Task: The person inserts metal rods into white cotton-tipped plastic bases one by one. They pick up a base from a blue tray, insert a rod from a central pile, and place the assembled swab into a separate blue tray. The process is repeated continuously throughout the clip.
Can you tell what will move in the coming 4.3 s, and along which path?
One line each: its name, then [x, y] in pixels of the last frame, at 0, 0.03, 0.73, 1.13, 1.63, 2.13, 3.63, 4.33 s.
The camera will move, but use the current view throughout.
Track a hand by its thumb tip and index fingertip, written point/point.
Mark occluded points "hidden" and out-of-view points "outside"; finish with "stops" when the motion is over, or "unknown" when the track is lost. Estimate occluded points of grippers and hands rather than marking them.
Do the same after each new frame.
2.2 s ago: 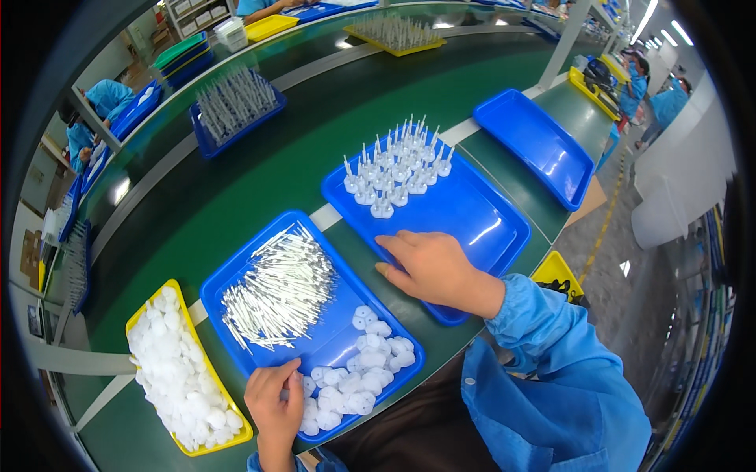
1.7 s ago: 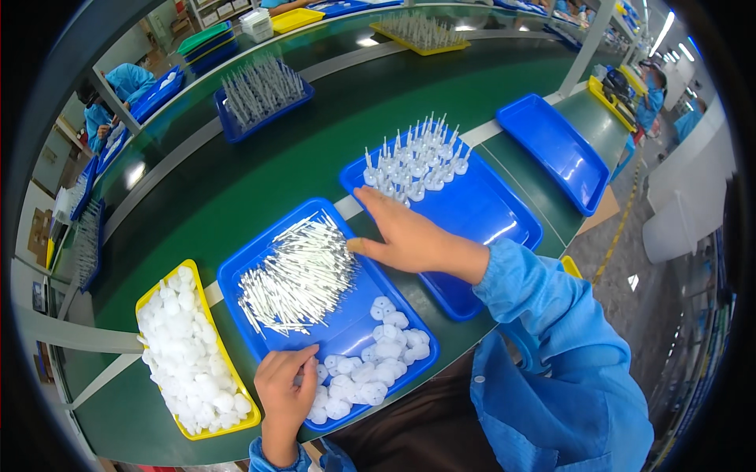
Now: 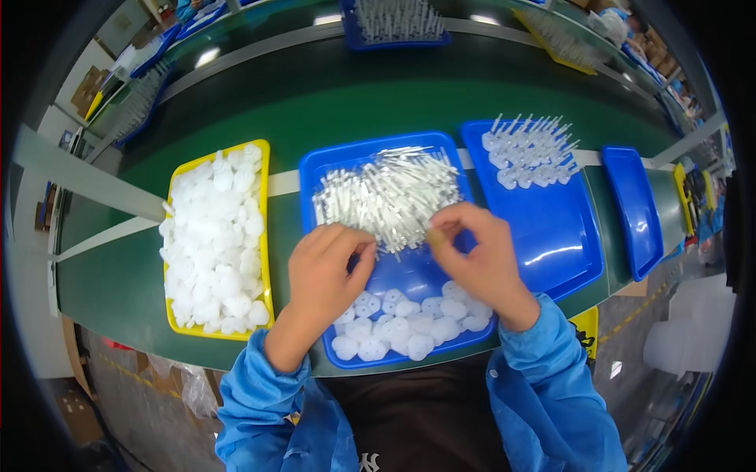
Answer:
white round plastic base: hidden hidden [390, 261] [391, 224] [383, 232] [379, 225] [389, 235] [388, 238]
white metal-tipped rod: hidden hidden [441, 246] [408, 232] [411, 242] [414, 236] [402, 233] [402, 233]
left hand: [367, 246]/[368, 243] [370, 244]/[370, 241] [380, 271]/[383, 250] [388, 232]/[390, 209] [380, 238]/[385, 215] [379, 233]/[374, 203] [383, 248]/[391, 216] [387, 255]/[389, 219]
right hand: [429, 237]/[433, 225] [434, 232]/[438, 220] [438, 256]/[441, 245] [415, 239]/[413, 222] [409, 251]/[406, 237] [417, 244]/[412, 227] [413, 241]/[415, 229] [409, 242]/[411, 230]

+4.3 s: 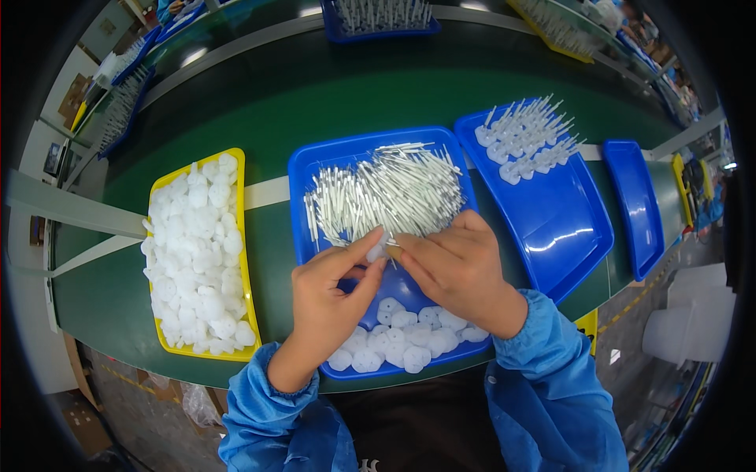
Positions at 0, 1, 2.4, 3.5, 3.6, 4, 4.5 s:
white round plastic base: [377, 249] [376, 247] [357, 230] [358, 232] [359, 232] [367, 236] [371, 246]
white metal-tipped rod: [391, 244] hidden hidden [379, 258] [380, 259] [384, 270] [398, 274]
left hand: [377, 267]/[377, 228] [384, 268]/[374, 219] [358, 242]/[356, 209] [357, 247]/[359, 214] [358, 245]/[361, 214] [361, 252]/[369, 226] [368, 259]/[373, 227]
right hand: [400, 254]/[402, 241] [414, 262]/[390, 234] [428, 192]/[432, 190] [396, 255]/[386, 236] [394, 258]/[386, 237] [394, 252]/[400, 243] [393, 253]/[398, 247]

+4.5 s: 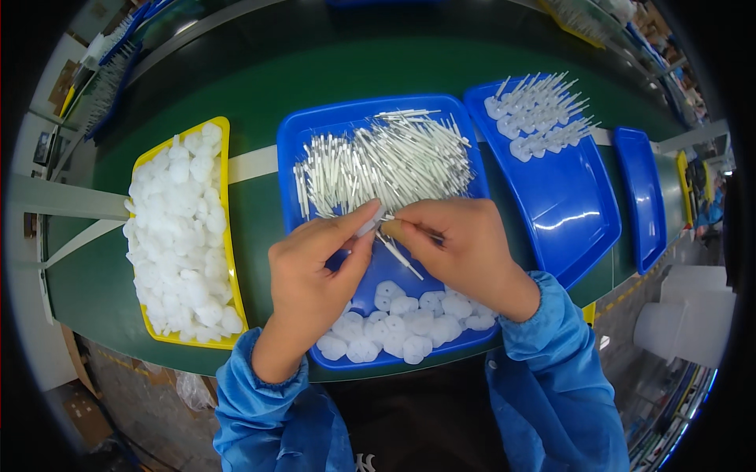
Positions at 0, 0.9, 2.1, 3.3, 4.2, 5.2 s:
white round plastic base: [370, 223] [373, 222] [370, 217] [362, 214] [359, 211] [366, 221]
white metal-tipped rod: [399, 256] hidden hidden [372, 254] [374, 249] [394, 259]
white metal-tipped rod: [389, 218] [402, 231] hidden [391, 261] [383, 247] [400, 254]
white metal-tipped rod: hidden hidden hidden [408, 225] [392, 222] [384, 217]
left hand: [366, 238]/[373, 203] [379, 247]/[367, 202] [375, 246]/[386, 206] [357, 235]/[357, 190] [352, 230]/[359, 190] [357, 243]/[366, 203]
right hand: [394, 232]/[399, 225] [411, 237]/[405, 212] [445, 209]/[435, 180] [405, 233]/[393, 215] [395, 235]/[396, 220] [391, 232]/[398, 222]

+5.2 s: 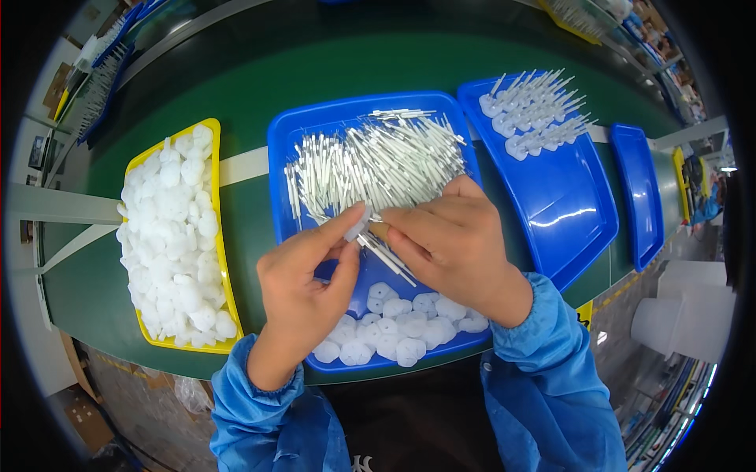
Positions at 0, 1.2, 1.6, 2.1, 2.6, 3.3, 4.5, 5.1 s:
white round plastic base: [358, 223] [364, 233] [374, 235] [399, 263] [411, 273] [541, 163] [577, 151] [577, 151]
white metal-tipped rod: [387, 261] hidden hidden [391, 238] hidden hidden hidden hidden
white metal-tipped rod: [393, 256] hidden hidden [401, 234] hidden hidden hidden hidden
white metal-tipped rod: [377, 218] hidden hidden [410, 235] hidden hidden hidden hidden
left hand: [350, 244]/[357, 204] [380, 258]/[364, 198] [381, 261]/[370, 197] [373, 279]/[379, 212] [387, 282]/[404, 258] [364, 269]/[378, 253] [355, 237]/[362, 205] [345, 215]/[346, 178]
right hand: [384, 233]/[391, 224] [419, 243]/[380, 223] [436, 255]/[396, 240] [425, 270]/[420, 259] [432, 277]/[431, 267] [552, 176]/[556, 174] [410, 126]/[415, 122] [398, 227]/[380, 205]

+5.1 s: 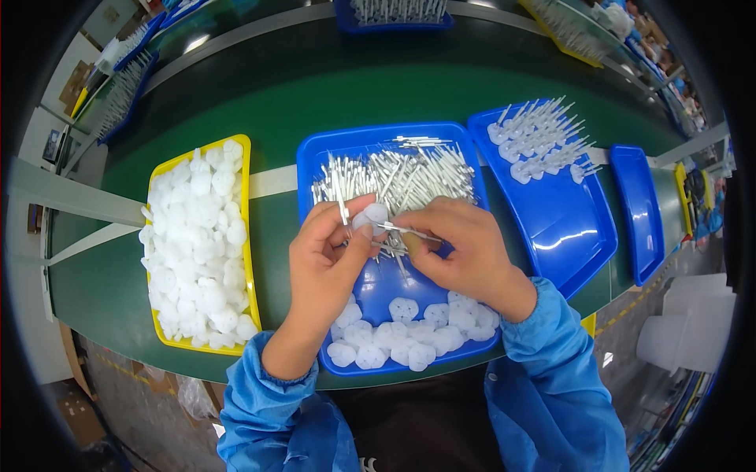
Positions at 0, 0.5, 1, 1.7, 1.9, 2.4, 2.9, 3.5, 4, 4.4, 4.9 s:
white round plastic base: [371, 218] [372, 222] [372, 225] [382, 236] [379, 238] [384, 243] [385, 248] [367, 242] [353, 228] [366, 230] [367, 231]
white metal-tipped rod: [412, 232] [416, 238] [395, 235] [400, 236] [398, 235] [419, 248] [405, 258] [386, 270] [377, 264] [390, 272] [395, 264]
white metal-tipped rod: hidden hidden hidden hidden hidden hidden hidden hidden [425, 252] [411, 245] [412, 240]
left hand: [367, 230]/[369, 197] [373, 237]/[369, 200] [374, 238]/[375, 200] [377, 249]/[388, 212] [379, 255]/[382, 214] [398, 266]/[385, 226] [394, 265]/[389, 219] [372, 253]/[372, 219] [355, 235]/[354, 194] [367, 245]/[366, 206] [366, 242]/[372, 210]
right hand: [414, 242]/[400, 222] [416, 247]/[410, 229] [407, 251]/[403, 229] [410, 243]/[415, 236] [406, 243]/[414, 238] [419, 255]/[414, 231] [424, 269]/[402, 249] [437, 267]/[421, 251] [447, 258]/[436, 249] [410, 252]/[402, 236] [404, 248]/[403, 233]

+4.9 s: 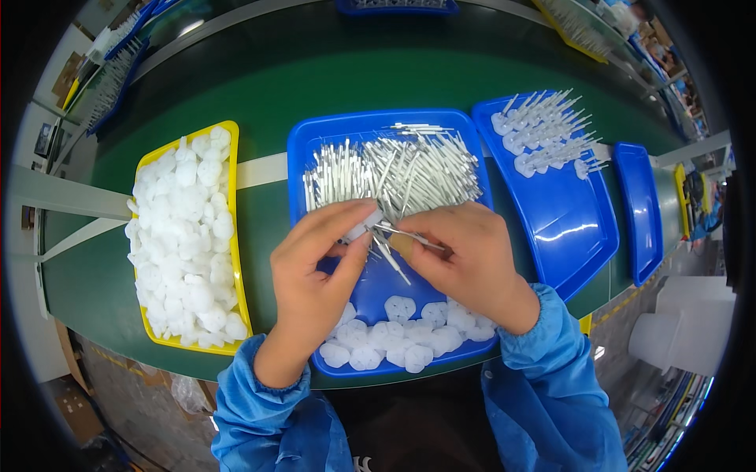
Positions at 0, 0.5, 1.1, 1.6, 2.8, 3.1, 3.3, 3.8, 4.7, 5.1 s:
white round plastic base: [363, 225] [377, 240] [379, 241] [386, 247] [360, 220] [359, 224] [371, 239] [363, 228] [378, 239] [378, 240]
white metal-tipped rod: [392, 261] [402, 265] hidden hidden [352, 258] [360, 262] [369, 264] [374, 273] [401, 275] [403, 273]
white metal-tipped rod: [411, 236] [394, 235] hidden hidden [371, 250] [381, 253] [393, 268] [390, 271] [406, 270] [410, 270]
white metal-tipped rod: hidden hidden hidden hidden hidden [457, 198] [426, 238] [402, 240] [395, 235] [394, 234]
left hand: [361, 237]/[368, 203] [371, 255]/[380, 219] [389, 265]/[378, 215] [394, 268]/[389, 215] [352, 235]/[360, 186] [353, 249]/[363, 188] [366, 259]/[384, 205] [353, 250]/[358, 202] [364, 259]/[378, 219] [368, 262]/[378, 219]
right hand: [402, 244]/[401, 228] [398, 245]/[406, 241] [415, 257]/[407, 230] [425, 267]/[401, 246] [405, 164]/[392, 159] [427, 211]/[428, 193] [413, 249]/[405, 231] [411, 256]/[409, 237] [405, 248]/[409, 234] [406, 246]/[409, 235]

